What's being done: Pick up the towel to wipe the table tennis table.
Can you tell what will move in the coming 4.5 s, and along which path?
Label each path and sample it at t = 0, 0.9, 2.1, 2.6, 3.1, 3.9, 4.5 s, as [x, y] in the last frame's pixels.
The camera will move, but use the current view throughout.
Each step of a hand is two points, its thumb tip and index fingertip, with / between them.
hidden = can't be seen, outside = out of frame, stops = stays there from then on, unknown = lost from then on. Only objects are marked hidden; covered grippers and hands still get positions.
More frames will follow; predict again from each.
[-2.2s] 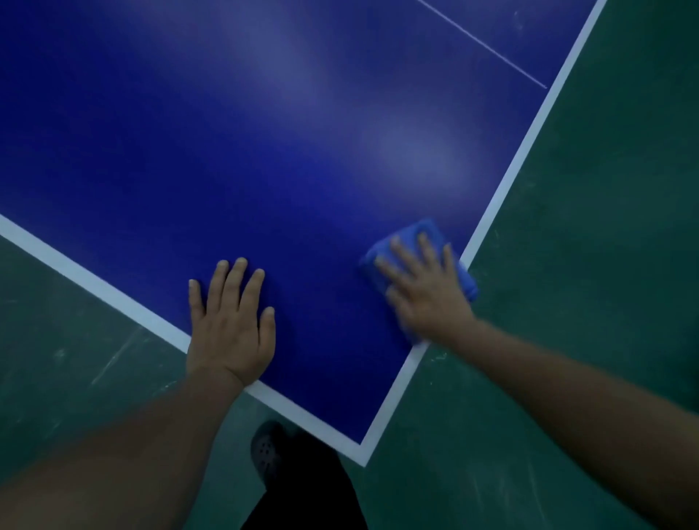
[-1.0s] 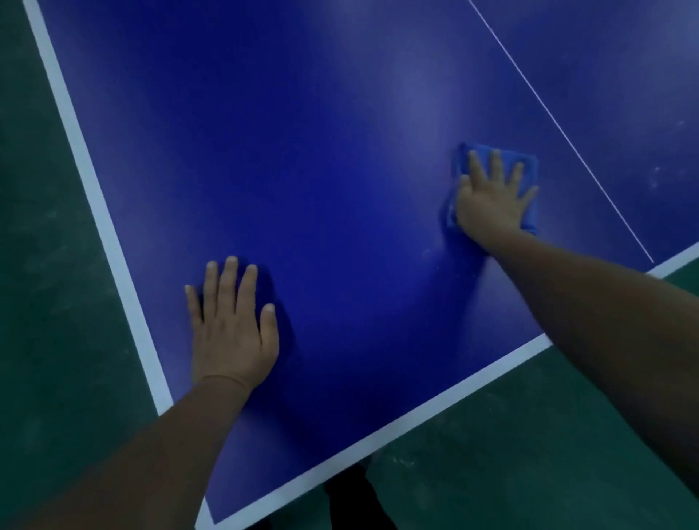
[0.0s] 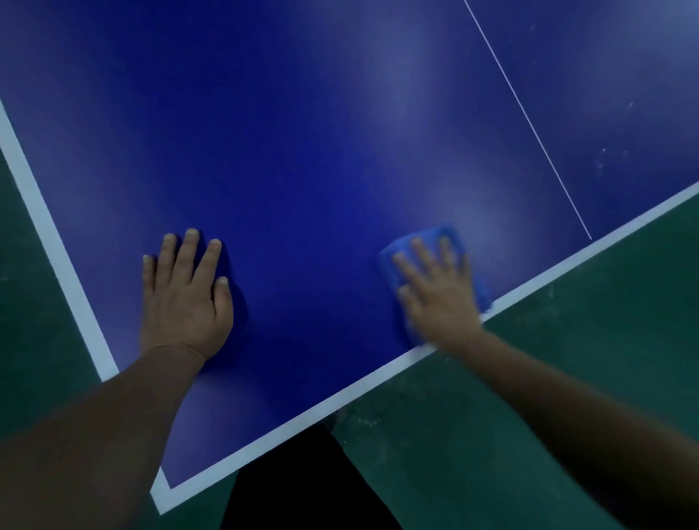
blue towel: [435, 284] [430, 288] [435, 144] [473, 154] [539, 192] [535, 183] [546, 225]
left hand: [218, 277]/[206, 242] [298, 263]/[281, 223] [387, 217]/[343, 197] [383, 220]/[341, 201] [384, 218]/[342, 200] [381, 219]/[344, 194] [379, 220]/[344, 196]
right hand: [402, 286]/[398, 250] [398, 288]/[398, 256] [411, 151]/[397, 126] [453, 172]/[434, 148] [506, 191]/[500, 164] [509, 172]/[517, 144] [516, 217]/[519, 189]

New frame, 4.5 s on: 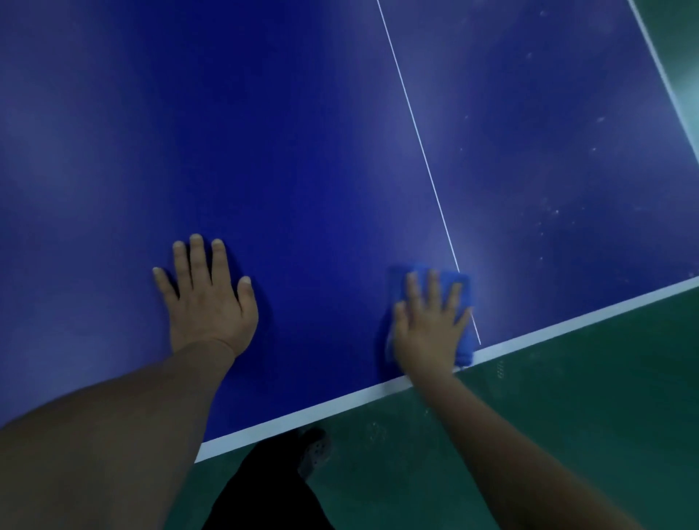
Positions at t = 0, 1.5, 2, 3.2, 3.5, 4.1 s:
blue towel: [431, 318] [386, 208] [473, 278] [576, 265] [462, 297] [546, 241]
left hand: [239, 277]/[209, 243] [220, 348]/[175, 329] [220, 348]/[171, 328] [404, 342]/[371, 307] [401, 343]/[369, 309] [398, 328]/[364, 295]
right hand: [403, 302]/[415, 272] [367, 232]/[341, 210] [443, 290]/[433, 258] [552, 251]/[561, 228] [438, 314]/[425, 284] [520, 237]/[518, 211]

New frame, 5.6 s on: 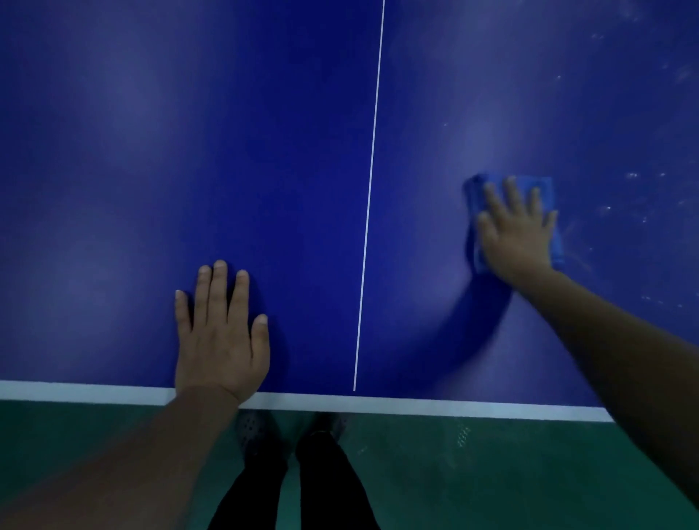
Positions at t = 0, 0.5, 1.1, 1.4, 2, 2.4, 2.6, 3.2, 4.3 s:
blue towel: [516, 224] [502, 282] [428, 263] [414, 200] [442, 145] outside [383, 21] [396, 100] [457, 25]
left hand: [257, 313]/[233, 273] [256, 313]/[233, 272] [258, 304]/[234, 271] [290, 164]/[268, 129] [308, 103]/[288, 73] [308, 110]/[289, 87] [308, 113]/[289, 89] [308, 109]/[290, 84] [308, 111]/[289, 82]
right hand: [482, 215]/[489, 186] [466, 278]/[466, 245] [390, 267]/[391, 232] [376, 192]/[383, 161] [406, 142]/[417, 115] outside [350, 11]/outside [371, 113]/[359, 85] [424, 15]/outside

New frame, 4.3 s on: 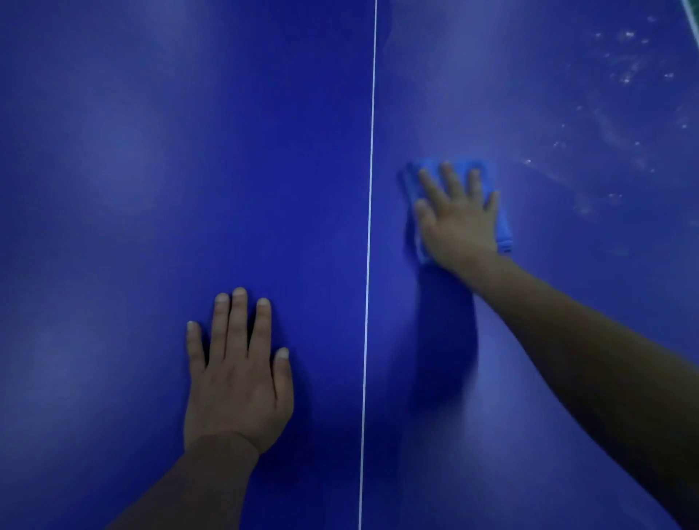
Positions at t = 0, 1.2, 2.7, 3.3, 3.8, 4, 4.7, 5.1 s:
blue towel: [458, 211] [349, 267] [510, 220] [465, 324] [482, 353] [536, 269] [535, 359] [562, 421]
left hand: [277, 349]/[254, 304] [275, 348]/[253, 303] [274, 348]/[252, 304] [275, 347]/[251, 303] [274, 348]/[251, 302] [277, 349]/[253, 300] [287, 487]/[266, 417] outside/[290, 518]
right hand: [418, 200]/[421, 166] [323, 299]/[297, 264] [479, 203]/[499, 179] [427, 330]/[415, 292] [445, 369]/[426, 329] [498, 259]/[497, 222] [492, 339]/[502, 300] [518, 409]/[513, 365]

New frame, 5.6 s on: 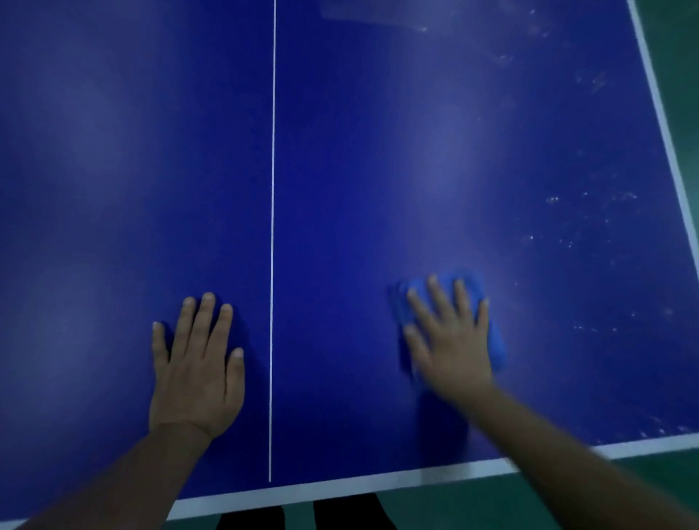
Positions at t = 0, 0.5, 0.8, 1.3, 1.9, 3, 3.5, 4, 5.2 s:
blue towel: [450, 329] [358, 405] [417, 274] [501, 389] [549, 414] outside outside outside [542, 316]
left hand: [230, 347]/[218, 308] [234, 346]/[220, 305] [233, 346]/[221, 301] [234, 342]/[220, 301] [237, 342]/[217, 299] [459, 433]/[421, 387] [455, 432]/[419, 386] [454, 429]/[421, 385] [451, 435]/[416, 395]
right hand: [407, 325]/[408, 290] [331, 439]/[310, 404] [375, 258]/[391, 225] [471, 360]/[494, 332] [518, 388]/[540, 358] [681, 355]/[695, 331] [675, 375]/[684, 346] [677, 361]/[685, 332] [514, 316]/[509, 280]

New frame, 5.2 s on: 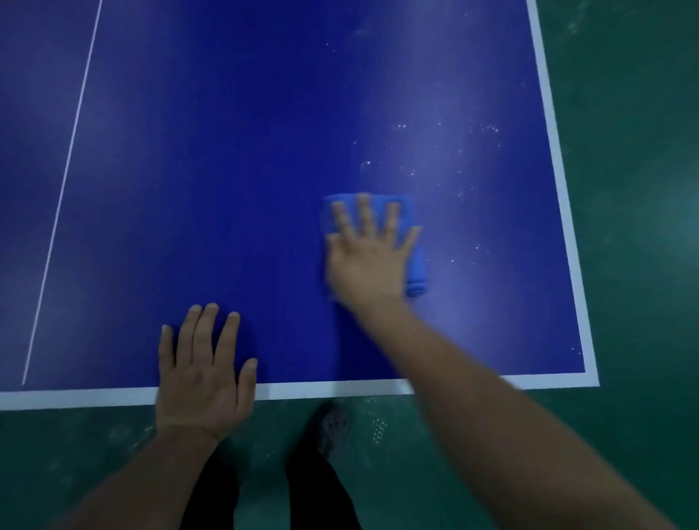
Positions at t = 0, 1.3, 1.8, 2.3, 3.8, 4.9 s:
blue towel: [375, 245] [556, 279] [624, 335] [550, 311] [415, 148] [504, 223]
left hand: [247, 357]/[223, 317] [248, 358]/[221, 318] [249, 356]/[223, 317] [250, 356]/[223, 317] [340, 334]/[295, 325] [341, 333]/[294, 326]
right hand: [338, 241]/[343, 208] [524, 259]/[541, 234] [651, 321]/[650, 313] [544, 287]/[557, 267] [388, 149]/[382, 120] [487, 252]/[459, 235]

